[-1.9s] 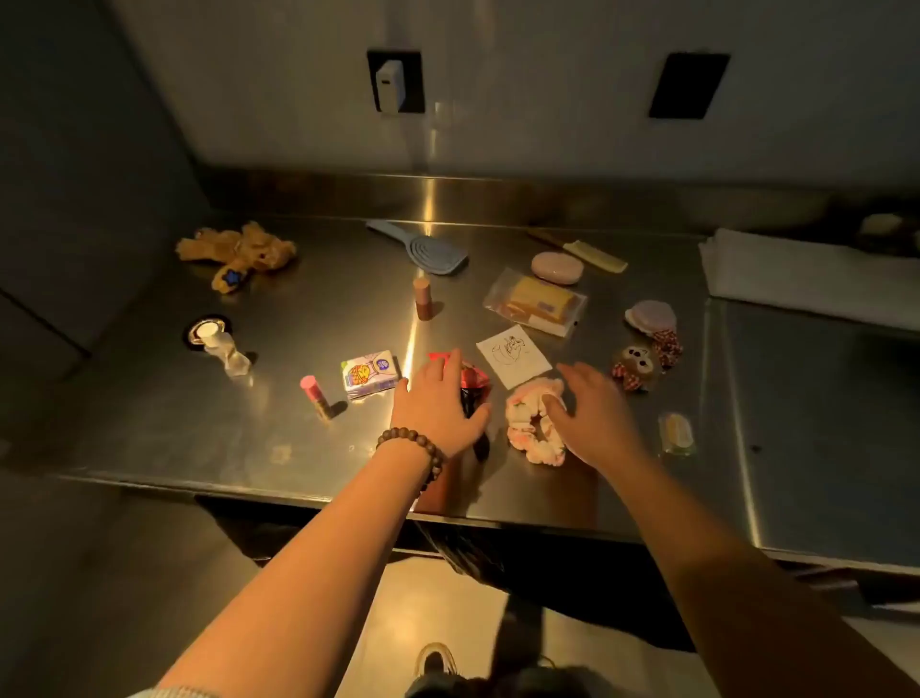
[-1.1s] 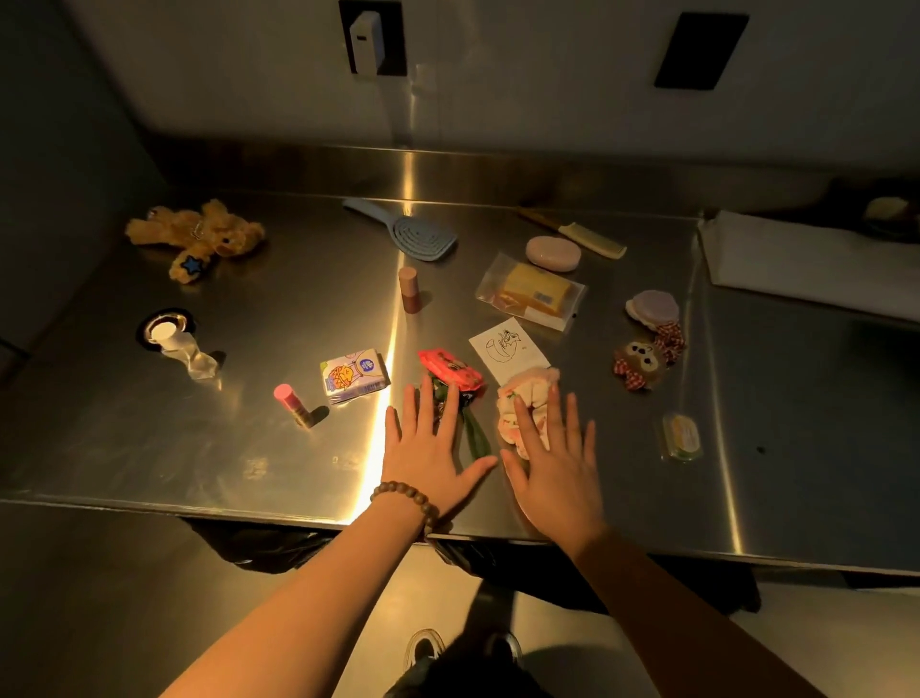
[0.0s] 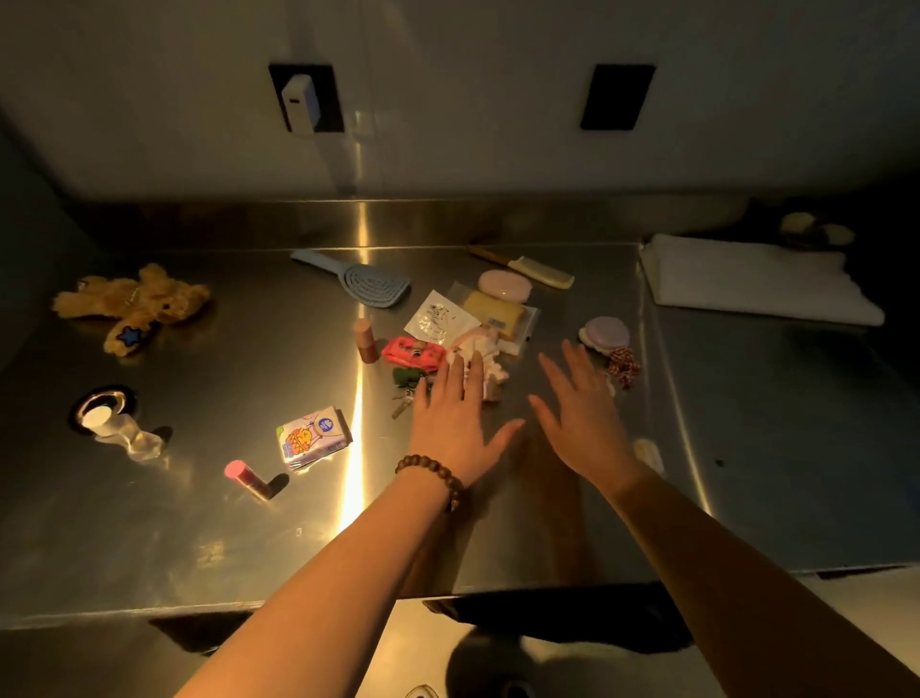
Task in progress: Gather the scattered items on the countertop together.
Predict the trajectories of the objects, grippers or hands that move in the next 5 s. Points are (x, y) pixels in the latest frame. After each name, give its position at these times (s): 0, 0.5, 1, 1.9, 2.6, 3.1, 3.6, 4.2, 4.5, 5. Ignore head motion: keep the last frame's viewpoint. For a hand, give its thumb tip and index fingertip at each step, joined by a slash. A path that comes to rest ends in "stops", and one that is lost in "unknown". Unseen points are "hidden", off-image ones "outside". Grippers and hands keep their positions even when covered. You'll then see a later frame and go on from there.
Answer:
pink-capped lipstick: (247, 481) (247, 481) (247, 481) (247, 481) (247, 481) (247, 481) (249, 441) (306, 311) (339, 250) (407, 229)
beige lip gloss tube: (365, 340) (365, 340) (365, 340) (365, 340) (365, 340) (365, 340) (365, 340) (362, 329) (390, 235) (439, 228)
lavender round puff: (604, 334) (604, 334) (604, 334) (544, 273) stops
checkered hair tie with plush face: (620, 368) (620, 368) (597, 356) (534, 289) stops
left hand: (520, 414)/(477, 347) (692, 479)/(629, 381) (635, 415)/(594, 355) (563, 333)/(526, 285) (475, 452)/(393, 426) (247, 538)/(155, 506) (254, 462)/(252, 448) (311, 324)/(306, 316) (348, 266)/(342, 257) (411, 233)/(405, 234)
right hand: (532, 395)/(541, 351) (661, 451)/(680, 386) (616, 404)/(613, 346) (547, 320)/(545, 278) (492, 427)/(469, 376) (262, 510)/(271, 440) (234, 458)/(242, 455) (350, 346)/(348, 331) (379, 246)/(380, 230) (436, 239)/(433, 228)

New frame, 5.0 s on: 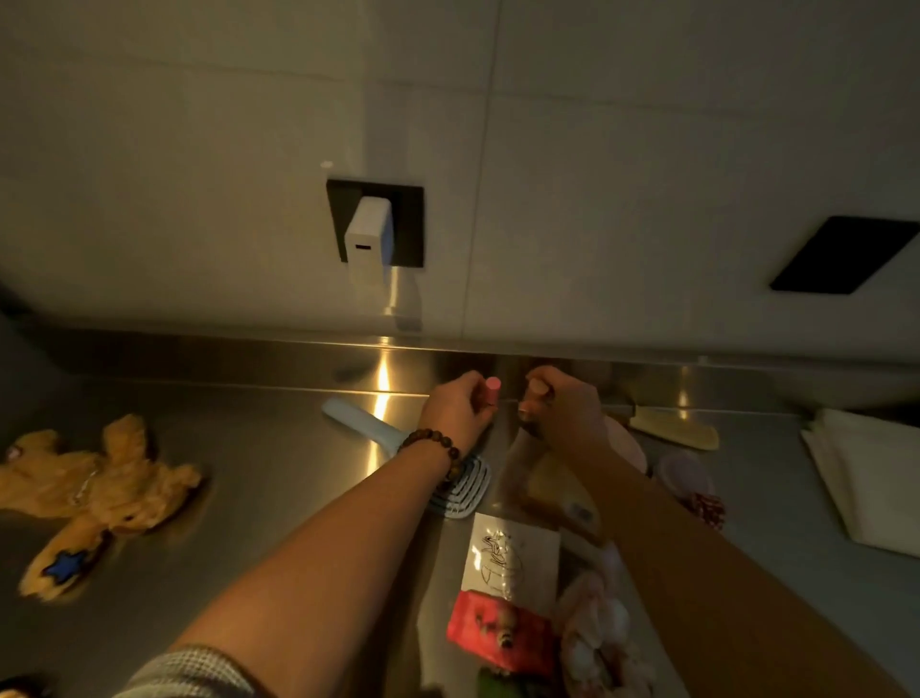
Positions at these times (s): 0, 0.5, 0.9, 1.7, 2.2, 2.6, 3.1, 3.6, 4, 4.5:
white cartoon tissue pack: outside outside outside (457, 574) (446, 592) stops
red wipes packet: (502, 632) (502, 632) (502, 632) (507, 543) (524, 557) stops
pale pink scrunchie: (601, 640) (601, 640) (601, 640) (627, 612) (621, 627) stops
black round compact: outside outside outside outside outside outside (63, 679) (378, 469) (458, 403) (474, 415)
small clear bottle with white cap: outside outside outside outside outside outside (117, 680) (484, 489) (570, 420) (518, 417)
left hand: (496, 398)/(486, 396) (505, 421)/(482, 370) outside/(397, 548) (485, 595)/(438, 513) (300, 692)/(181, 575) outside outside/(49, 639) (393, 511)/(368, 439) (478, 428)/(450, 381) (490, 438)/(463, 391)
right hand: (530, 406)/(526, 390) (522, 415)/(540, 375) (463, 614)/(477, 520) (492, 582)/(485, 528) (341, 615)/(339, 537) outside outside (453, 507)/(463, 484) (544, 425)/(560, 413) (510, 416)/(522, 398)

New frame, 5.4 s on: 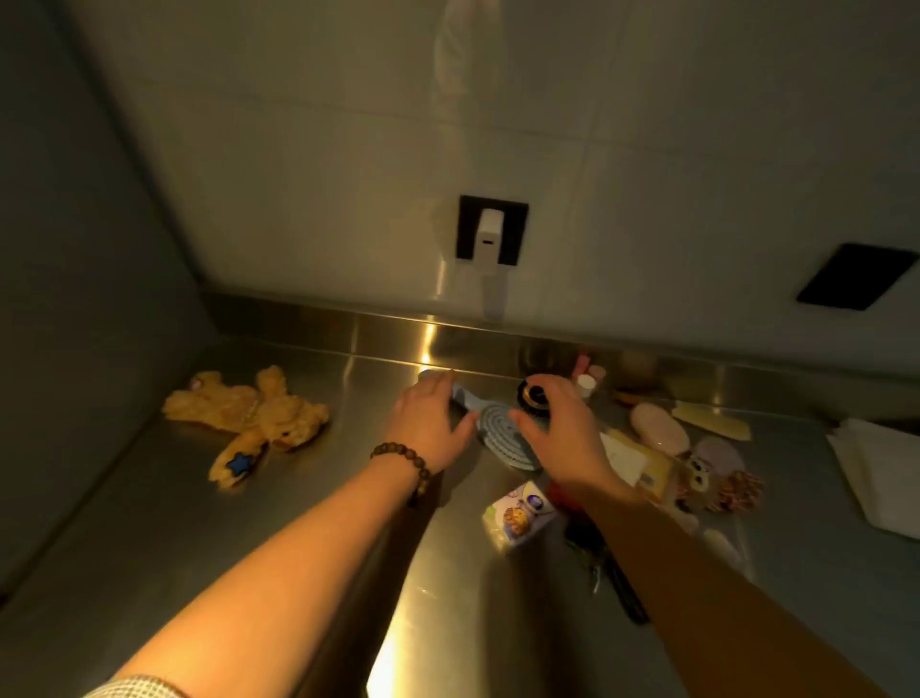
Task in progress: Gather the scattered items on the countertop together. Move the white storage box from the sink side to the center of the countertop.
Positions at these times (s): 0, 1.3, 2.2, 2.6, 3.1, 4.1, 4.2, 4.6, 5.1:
tan teddy bear: (252, 416) (399, 495) (488, 485) (484, 475) stops
white cartoon tissue pack: (520, 517) (520, 517) (562, 526) (573, 540) (572, 496) stops
red wipes packet: (562, 496) (562, 496) (586, 488) (612, 501) (602, 469) stops
keys with green strap: (597, 556) (597, 556) (658, 613) (650, 584) (645, 564) (614, 551) stops
pale pink scrunchie: (664, 556) (664, 556) (664, 556) (664, 556) (658, 516) (666, 532) stops
small clear case: (722, 550) (722, 550) (722, 550) (722, 550) (702, 510) (693, 510) stops
left hand: (476, 406)/(451, 363) (411, 534)/(397, 449) (531, 527)/(481, 434) (713, 616)/(627, 496) (684, 552)/(622, 468) outside/(895, 597) outside outside outside
right hand: (513, 410)/(526, 380) (428, 510)/(427, 479) (550, 519)/(585, 476) (690, 579)/(754, 521) (664, 523)/(686, 464) outside outside outside outside

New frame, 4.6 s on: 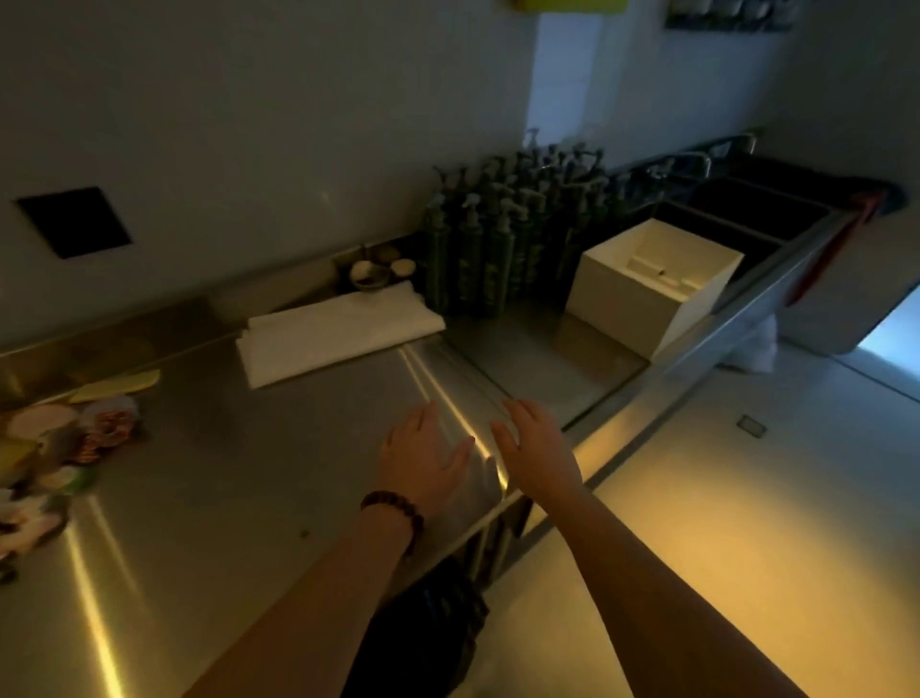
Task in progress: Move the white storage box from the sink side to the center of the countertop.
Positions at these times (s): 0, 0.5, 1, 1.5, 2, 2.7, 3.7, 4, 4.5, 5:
white storage box: (654, 285) (654, 285) (654, 285) (654, 285) (645, 288) (642, 287) (436, 466) (333, 471) (244, 448) (257, 434)
left hand: (468, 438)/(431, 400) (649, 352)/(603, 321) (674, 259)/(633, 240) (654, 256)/(615, 239) (635, 272)/(592, 256) (634, 278)/(594, 260) (393, 495)/(275, 513) (240, 506)/(115, 512) (117, 465)/(9, 454) (121, 441)/(47, 409)
right hand: (494, 418)/(502, 396) (674, 349)/(673, 328) (701, 248)/(694, 233) (688, 234)/(680, 222) (678, 241)/(672, 214) (676, 240)/(666, 209) (467, 374)/(442, 320) (365, 386)/(353, 329) (276, 371)/(274, 325) (294, 375)/(310, 324)

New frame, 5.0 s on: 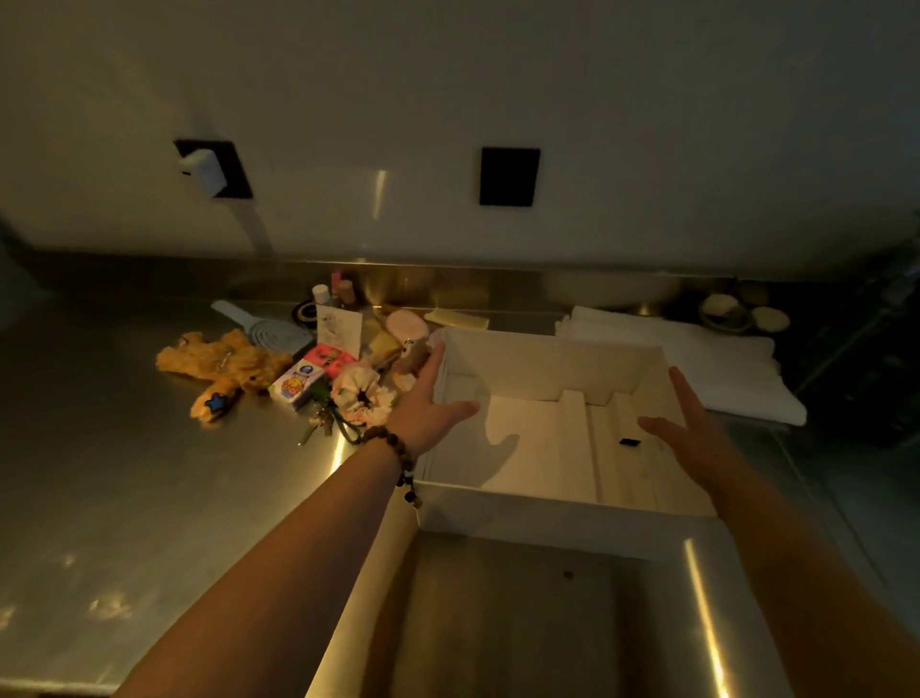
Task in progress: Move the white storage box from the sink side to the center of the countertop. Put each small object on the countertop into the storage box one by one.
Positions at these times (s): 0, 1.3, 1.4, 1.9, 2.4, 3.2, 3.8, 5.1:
white cartoon tissue pack: (298, 381) (298, 381) (298, 381) (298, 381) (298, 381) (305, 378) (317, 313) (462, 319)
red wipes packet: (331, 360) (331, 360) (331, 360) (331, 360) (331, 360) (327, 361) (372, 301) (535, 388)
white storage box: (558, 439) (578, 427) stops
left hand: (475, 397)/(437, 339) (469, 350)/(450, 307) (442, 353)/(422, 308) (244, 393)/(227, 348) (205, 384)/(205, 334) (306, 395)/(303, 348) (328, 330)/(323, 277) (472, 340)/(464, 288)
right hand: (634, 413)/(674, 364) (599, 381)/(637, 334) (539, 371)/(569, 323) (300, 384)/(317, 346) (285, 387)/(299, 357) (319, 355)/(341, 356) (363, 319)/(381, 291) (541, 431)/(525, 387)

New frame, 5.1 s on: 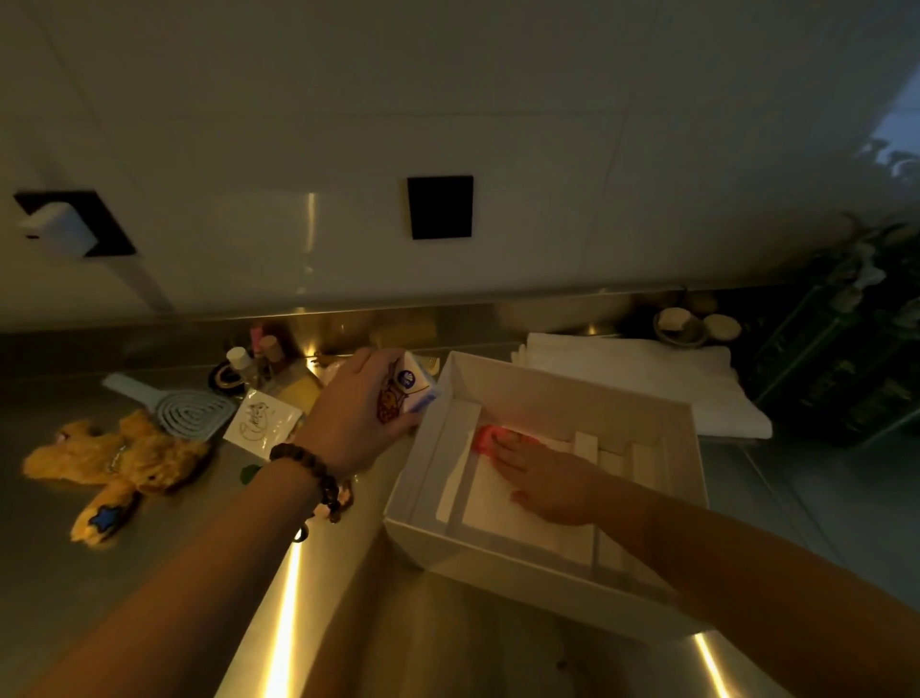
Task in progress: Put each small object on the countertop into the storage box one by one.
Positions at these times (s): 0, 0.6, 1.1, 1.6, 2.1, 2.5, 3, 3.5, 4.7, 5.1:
white cartoon tissue pack: (407, 387) (488, 397) (493, 469) (488, 462) (488, 470) (488, 470) (488, 470) (488, 470) (488, 470) hidden
pale pink scrunchie: (283, 476) (283, 476) (283, 476) (283, 476) (283, 476) (286, 474) (216, 477) (211, 453) (198, 444) (210, 415)
checkered hair tie with plush face: (390, 416) (390, 416) (390, 416) (390, 416) (390, 416) (390, 416) (390, 416) (384, 413) (219, 410) (219, 389)
left hand: (421, 410)/(405, 349) (497, 422)/(503, 357) (398, 413)/(382, 372) (388, 444)/(376, 400) (272, 486)/(245, 438) (152, 516)/(140, 459) (203, 501)/(214, 419) (202, 459)/(203, 429) (187, 443)/(200, 376) (204, 420)/(206, 368)
right hand: (511, 489)/(488, 440) (493, 409)/(498, 361) (492, 485)/(492, 451) (517, 496)/(481, 461) (367, 413)/(366, 375) (264, 511)/(267, 461) (204, 477)/(205, 452) (324, 427)/(360, 403) (292, 379)/(298, 377) (335, 395)/(349, 361)

